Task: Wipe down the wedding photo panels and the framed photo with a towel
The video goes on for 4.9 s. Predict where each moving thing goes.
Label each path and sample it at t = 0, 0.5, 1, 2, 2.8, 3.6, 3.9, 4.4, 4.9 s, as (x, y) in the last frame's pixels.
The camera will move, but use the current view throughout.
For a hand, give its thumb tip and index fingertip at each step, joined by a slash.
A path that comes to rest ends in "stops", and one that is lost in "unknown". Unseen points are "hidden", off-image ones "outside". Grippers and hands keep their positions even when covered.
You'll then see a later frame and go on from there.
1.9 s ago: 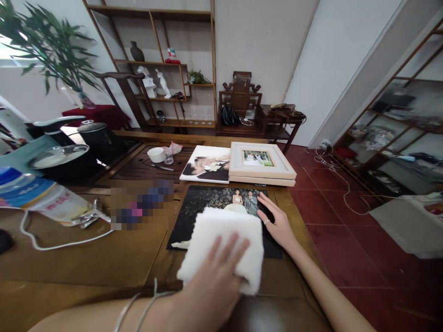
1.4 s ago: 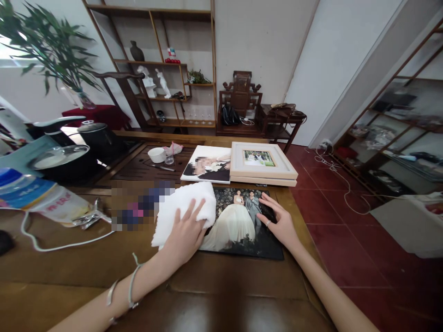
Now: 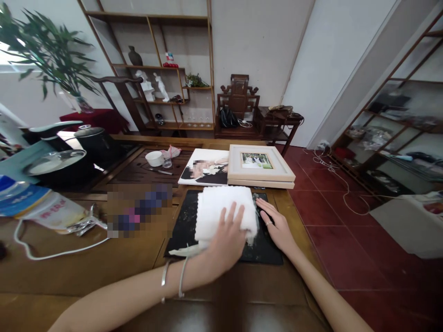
white folded towel: (226, 215) (234, 225) (217, 243) (217, 210) (197, 217) (180, 215) (171, 230) (180, 211) (200, 224)
left hand: (245, 238)/(245, 233) (256, 253)/(256, 243) (238, 280)/(238, 275) (232, 232)/(234, 232) (211, 239)/(208, 248) (197, 236)/(189, 247) (183, 261)/(171, 278) (196, 230)/(186, 240) (217, 249)/(212, 251)

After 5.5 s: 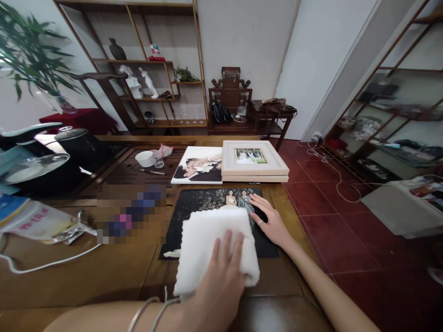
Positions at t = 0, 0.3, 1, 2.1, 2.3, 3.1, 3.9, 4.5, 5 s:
white folded towel: (217, 249) (212, 200) (221, 227) (186, 215) (192, 240) (199, 245) (195, 234) (203, 239) (207, 197)
left hand: (243, 281)/(241, 267) (233, 219)/(233, 218) (240, 256)/(241, 248) (199, 242)/(196, 247) (204, 278)/(198, 280) (214, 291)/(205, 289) (206, 270)/(200, 272) (208, 283)/(203, 282) (223, 220)/(223, 218)

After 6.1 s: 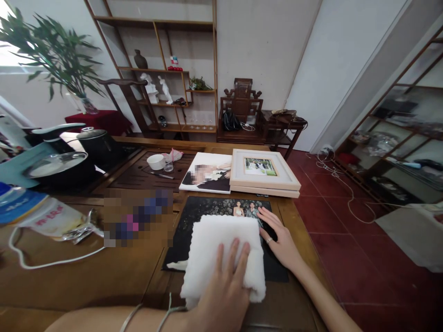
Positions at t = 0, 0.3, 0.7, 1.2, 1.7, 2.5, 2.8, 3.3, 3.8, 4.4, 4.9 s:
white folded towel: (225, 256) (224, 224) (227, 253) (220, 212) (224, 248) (224, 255) (207, 212) (197, 254) (193, 223) (236, 275) (191, 216)
left hand: (253, 297)/(244, 286) (246, 252)/(244, 248) (251, 292)/(247, 283) (241, 234)/(239, 231) (247, 290)/(245, 282) (247, 295)/(243, 286) (228, 233)/(229, 226) (211, 300)/(201, 310) (216, 239)/(217, 237) (250, 320)/(254, 301) (184, 234)/(175, 260)
right hand: (260, 228)/(255, 212) (260, 229)/(256, 214) (261, 228)/(255, 212) (260, 228)/(255, 214) (260, 229)/(255, 213) (260, 228)/(255, 213) (260, 229)/(255, 214) (260, 228)/(256, 213) (260, 228)/(255, 213) (278, 217)/(267, 209) (242, 250)/(239, 227)

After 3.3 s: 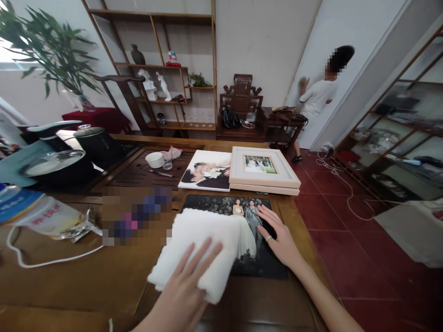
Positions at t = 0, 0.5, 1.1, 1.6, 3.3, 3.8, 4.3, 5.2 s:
white folded towel: (196, 252) (192, 221) (235, 273) (190, 215) (141, 203) (207, 236) (193, 231) (189, 227)
dark wedding photo panel with white back and stand: (226, 233) (226, 233) (226, 233) (223, 232) (270, 189) (287, 235) (236, 231) (230, 230)
left hand: (210, 298)/(200, 307) (215, 237)/(216, 235) (249, 317)/(253, 299) (182, 233)/(174, 258) (148, 227)/(141, 253) (203, 266)/(213, 239) (215, 273)/(202, 271) (215, 266)/(198, 268)
right hand: (259, 226)/(255, 210) (260, 226)/(255, 211) (277, 215)/(266, 206) (241, 248)/(238, 225) (288, 216)/(284, 174) (343, 248)/(382, 242) (292, 247)/(295, 238) (268, 209)/(270, 204)

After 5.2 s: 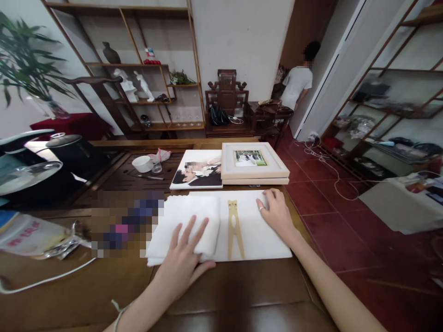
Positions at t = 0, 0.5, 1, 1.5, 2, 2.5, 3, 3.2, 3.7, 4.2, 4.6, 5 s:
white folded towel: (185, 227) (187, 203) (192, 257) (197, 208) (204, 226) (226, 253) (234, 202) (244, 247) (247, 228) (224, 210) (227, 252) (222, 212)
left hand: (213, 260)/(197, 264) (197, 220)/(202, 222) (216, 289)/(217, 280) (206, 231)/(215, 232) (216, 245)/(225, 244) (250, 279)/(248, 275) (250, 222)/(252, 219) (270, 271)/(266, 257) (270, 254)/(269, 245) (236, 230)/(243, 227) (257, 273)/(253, 260) (241, 239)/(244, 233)
right hand: (260, 200)/(262, 195) (254, 215)/(251, 202) (253, 214)/(250, 201) (253, 214)/(250, 201) (253, 214)/(250, 201) (258, 209)/(251, 201) (263, 205)/(255, 199) (263, 204)/(254, 196) (265, 201)/(260, 189) (258, 207)/(253, 195) stops

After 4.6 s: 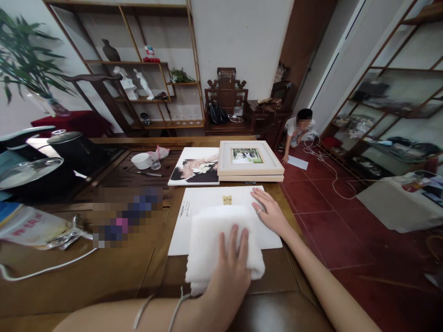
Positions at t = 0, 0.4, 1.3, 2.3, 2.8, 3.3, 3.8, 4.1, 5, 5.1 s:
white folded towel: (223, 245) (219, 207) (207, 235) (194, 229) (185, 235) (184, 205) (187, 233) (186, 197) (222, 193) (221, 193)
left hand: (251, 264)/(248, 253) (237, 232)/(240, 227) (228, 258)/(229, 260) (206, 256)/(211, 258) (207, 258)/(207, 262) (203, 220)/(204, 222) (205, 253)/(209, 253) (201, 211)/(202, 215) (241, 207)/(242, 207) (239, 209)/(239, 208)

